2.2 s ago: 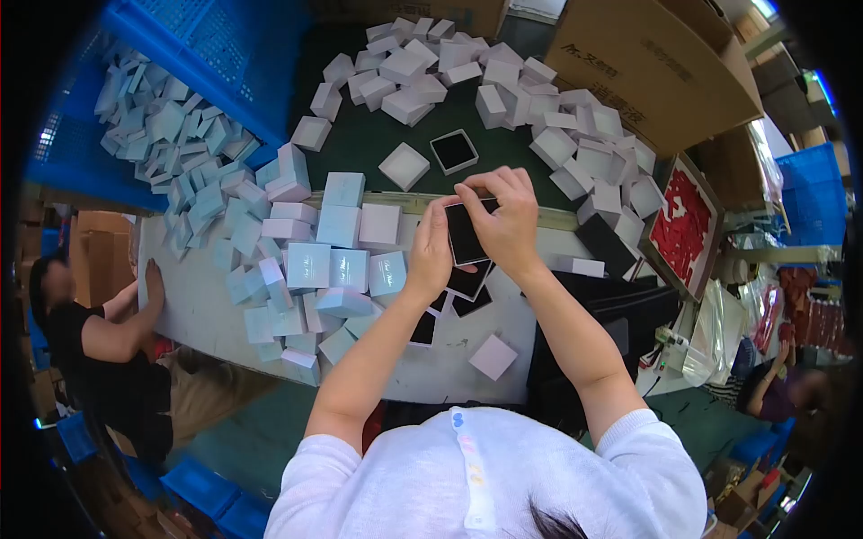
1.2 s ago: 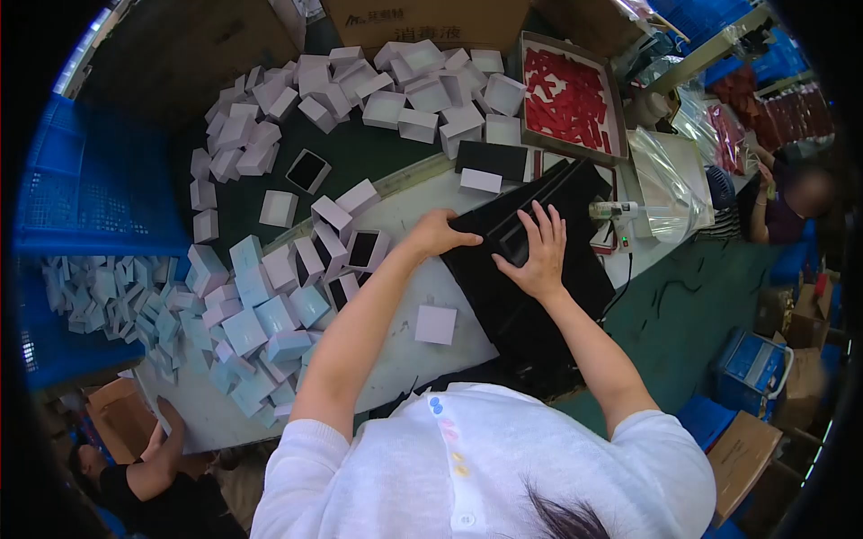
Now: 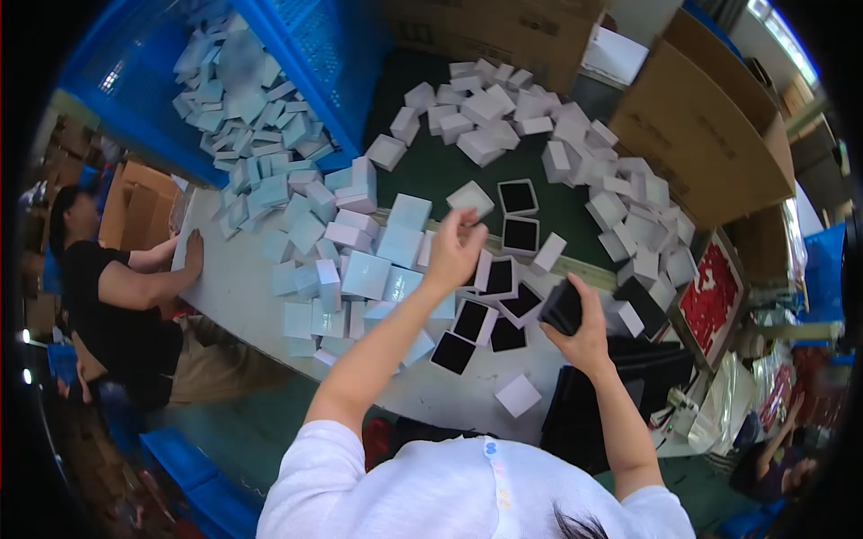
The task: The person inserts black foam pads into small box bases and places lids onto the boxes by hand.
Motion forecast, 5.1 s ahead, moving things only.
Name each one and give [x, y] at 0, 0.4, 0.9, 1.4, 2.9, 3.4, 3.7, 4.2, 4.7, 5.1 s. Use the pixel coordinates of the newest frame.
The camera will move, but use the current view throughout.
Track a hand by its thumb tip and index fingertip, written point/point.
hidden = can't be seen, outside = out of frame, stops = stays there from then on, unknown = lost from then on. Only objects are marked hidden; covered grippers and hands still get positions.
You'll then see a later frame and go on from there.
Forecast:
small white box base: [471, 202] [474, 204] [457, 255] [442, 281] hidden hidden hidden hidden hidden hidden
small white box base: [386, 151] [386, 151] [386, 151] [386, 151] [461, 265] [485, 269] [452, 289] [452, 289] hidden hidden
small white box base: hidden hidden hidden hidden [388, 124] [388, 124] [408, 93] [454, 231] [487, 281] [458, 289]
stack of black foam pads: [562, 307] [543, 292] [446, 269] [442, 272] [452, 256] [517, 235] [515, 282] [480, 257] [509, 253] [559, 297]
left hand: [484, 228]/[474, 210] [457, 196]/[457, 195] [442, 235]/[459, 235] [449, 282]/[441, 260] [449, 230]/[463, 233] [478, 274]/[476, 227] [426, 118]/[396, 93] [437, 214]/[451, 200] [486, 264]/[496, 250] [477, 166]/[492, 134]
right hand: [546, 324]/[570, 274] [532, 314]/[549, 260] [450, 291]/[435, 238] [411, 295]/[465, 232] [434, 278]/[455, 223] [519, 231]/[531, 202] [526, 279]/[526, 257] [462, 275]/[491, 226] [519, 273]/[525, 225] [575, 303]/[568, 274]

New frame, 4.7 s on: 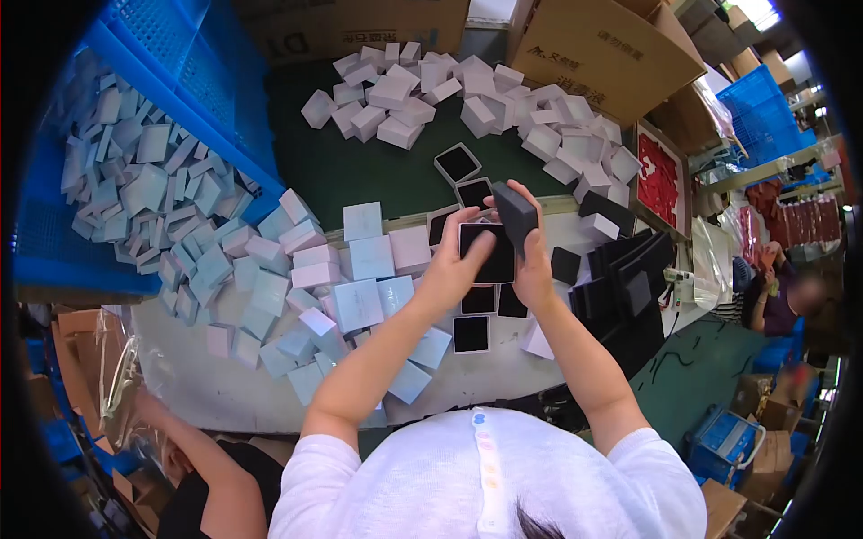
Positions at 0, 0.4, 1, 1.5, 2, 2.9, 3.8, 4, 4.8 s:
small white box base: [485, 252] [457, 272] [457, 272] hidden hidden hidden hidden hidden hidden
small white box base: [399, 131] [407, 119] [428, 212] [490, 270] [503, 292] [532, 263] hidden hidden hidden
small white box base: hidden hidden hidden hidden hidden hidden [573, 145] [573, 145] [544, 140]
stack of black foam pads: [514, 216] [553, 237] [507, 246] [501, 273] hidden hidden hidden hidden hidden
stack of black foam pads: hidden hidden hidden hidden [627, 266] [618, 255] [562, 243] [553, 240] [623, 340]
left hand: [487, 236]/[483, 219] [409, 150]/[413, 113] [403, 180]/[403, 209] [489, 254]/[491, 244] [555, 281]/[552, 227] [607, 270]/[599, 257] [554, 234]/[537, 218] [551, 234]/[537, 214] [538, 140]/[512, 136]
right hand: [540, 230]/[510, 184] [573, 235]/[550, 213] [492, 260]/[507, 209] [515, 265]/[517, 220] [632, 289]/[659, 266] [613, 294]/[634, 267] [587, 255]/[587, 246] [595, 252]/[606, 224] [628, 341]/[604, 332]

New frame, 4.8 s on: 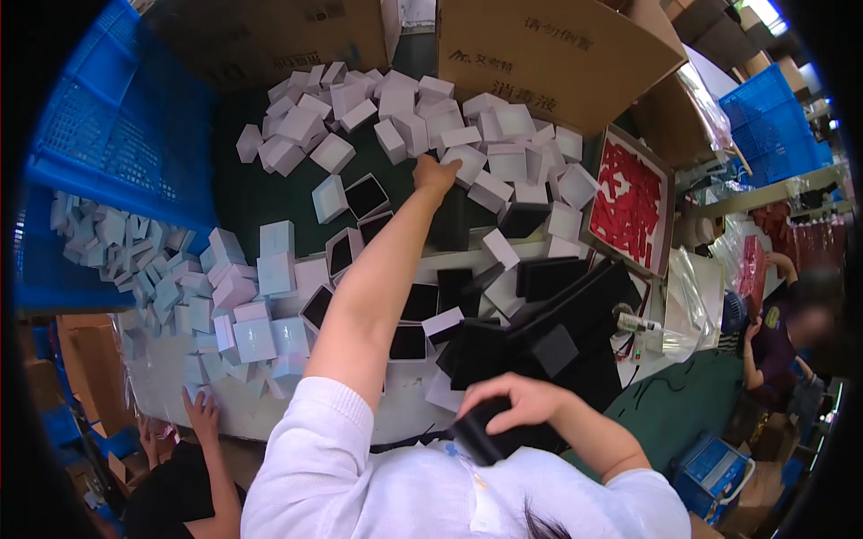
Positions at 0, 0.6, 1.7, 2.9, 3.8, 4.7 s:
small white box base: [462, 164] [433, 301] [417, 284] hidden hidden hidden
stack of black foam pads: [487, 430] [476, 324] [449, 254] [517, 260] [598, 290] [589, 278]
left hand: [457, 163]/[431, 160] [415, 294]/[423, 257] [433, 290]/[388, 239] [454, 304]/[397, 235] [493, 200]/[486, 196] [554, 235]/[557, 202]
right hand: [486, 434]/[461, 417] [468, 347]/[468, 304] [436, 272]/[431, 241] [550, 241]/[547, 228] [603, 262]/[598, 268] [604, 267]/[601, 271]

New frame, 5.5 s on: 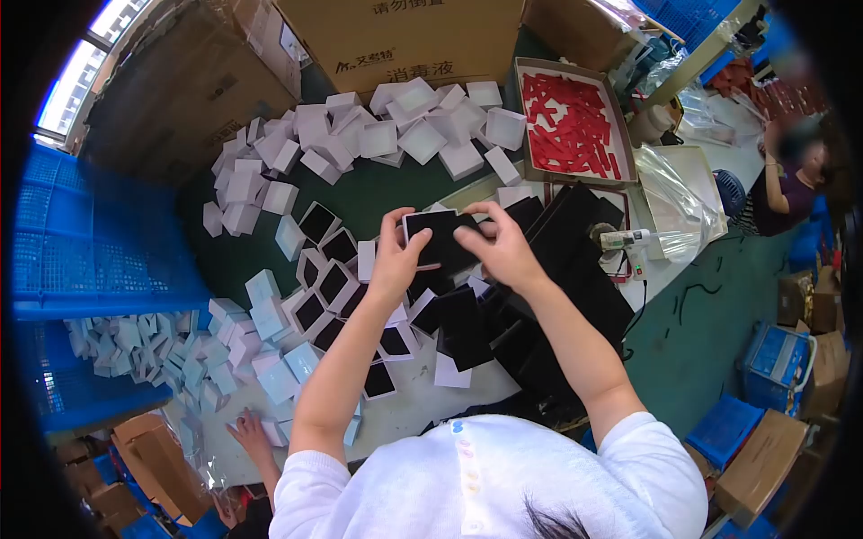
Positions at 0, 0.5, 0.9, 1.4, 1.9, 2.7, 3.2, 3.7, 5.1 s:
small white box base: [430, 239] [370, 260] [370, 260] hidden hidden hidden hidden hidden hidden
small white box base: hidden [446, 221] [448, 229] [388, 251] [358, 308] [347, 307] stops
small white box base: hidden hidden hidden hidden hidden hidden [464, 262] [427, 231] hidden
stack of black foam pads: [461, 236] [514, 218] [498, 223] [392, 250] hidden hidden hidden hidden hidden
black foam pad: hidden hidden hidden hidden hidden hidden [438, 177] [432, 230] hidden
left hand: [428, 227]/[412, 207] [446, 232]/[430, 189] [442, 258]/[442, 215] [375, 248]/[365, 221] [333, 311]/[331, 278] [329, 294]/[326, 283] [453, 256]/[444, 243] [407, 228]/[400, 207] [441, 237]/[409, 188]
right hand: [467, 225]/[468, 213] [521, 204]/[524, 197] [505, 209]/[512, 194] [399, 228]/[385, 204] [409, 274]/[386, 241] [366, 256]/[369, 239] [430, 184]/[432, 157] [431, 220]/[428, 204] [464, 152]/[463, 150]

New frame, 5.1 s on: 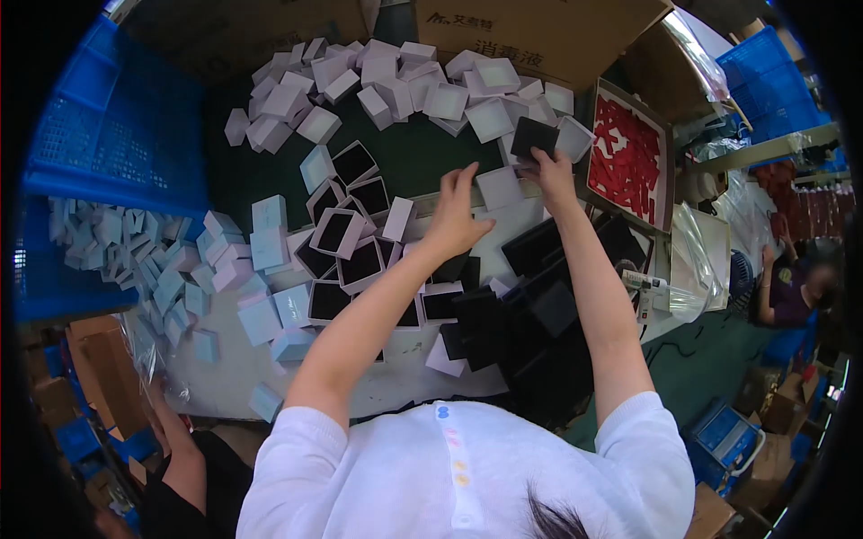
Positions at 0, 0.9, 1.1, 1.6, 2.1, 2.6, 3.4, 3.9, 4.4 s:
small white box base: [499, 187] [437, 210] [368, 230] [362, 225] [356, 221] [356, 221] hidden hidden hidden
small white box base: hidden [450, 101] [450, 101] [452, 102] [450, 173] [474, 207] [440, 220] hidden hidden
small white box base: hidden hidden hidden hidden [459, 113] [459, 113] [478, 163] [451, 230] [460, 260]
small white box base: hidden hidden hidden hidden hidden hidden hidden [470, 151] [490, 171]
black foam pad: [534, 139] [437, 208] [368, 228] [362, 225] [356, 221] [356, 221] hidden hidden hidden
stack of black foam pads: hidden [450, 256] [450, 242] [503, 207] [535, 194] [485, 204] [507, 167] [532, 195] [510, 175]
left hand: [488, 221]/[474, 162] [451, 216]/[422, 173] [380, 236]/[369, 176] [484, 114]/[476, 96] [431, 162]/[439, 138] [456, 174]/[469, 174] [473, 152]/[470, 133] [462, 224]/[460, 172] [487, 168]/[484, 148]
right hand: [532, 148]/[530, 144] [484, 194]/[472, 156] [436, 249]/[438, 201] [499, 220]/[519, 201] [504, 217]/[524, 176] [502, 193]/[497, 171] [493, 194]/[507, 160] [521, 185]/[534, 155] [505, 203]/[508, 162]

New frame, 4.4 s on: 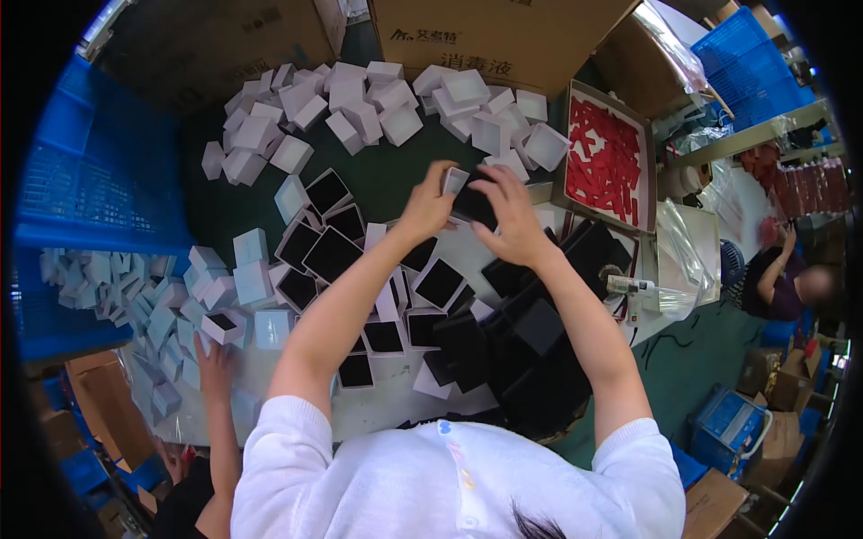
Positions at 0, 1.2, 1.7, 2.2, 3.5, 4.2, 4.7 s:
small white box base: [460, 193] [423, 221] [412, 248] stops
small white box base: [345, 131] [345, 131] [345, 131] [338, 160] [413, 220] [407, 193] [407, 193]
stack of black foam pads: [476, 199] [417, 228] [401, 247] [401, 247] hidden hidden hidden
black foam pad: [448, 287] [448, 287] [448, 287] [454, 287] hidden [407, 193] [407, 193]
left hand: [458, 189]/[454, 167] [422, 220]/[417, 201] [402, 213]/[387, 171] [339, 178]/[317, 138] [511, 254]/[495, 212] [514, 287]/[509, 241] [373, 159]/[384, 128]
right hand: [478, 224]/[477, 183] [452, 269]/[455, 253] [475, 249]/[487, 238] [467, 286]/[467, 274] [538, 293]/[567, 259] [510, 266]/[519, 240] [509, 258]/[518, 243]

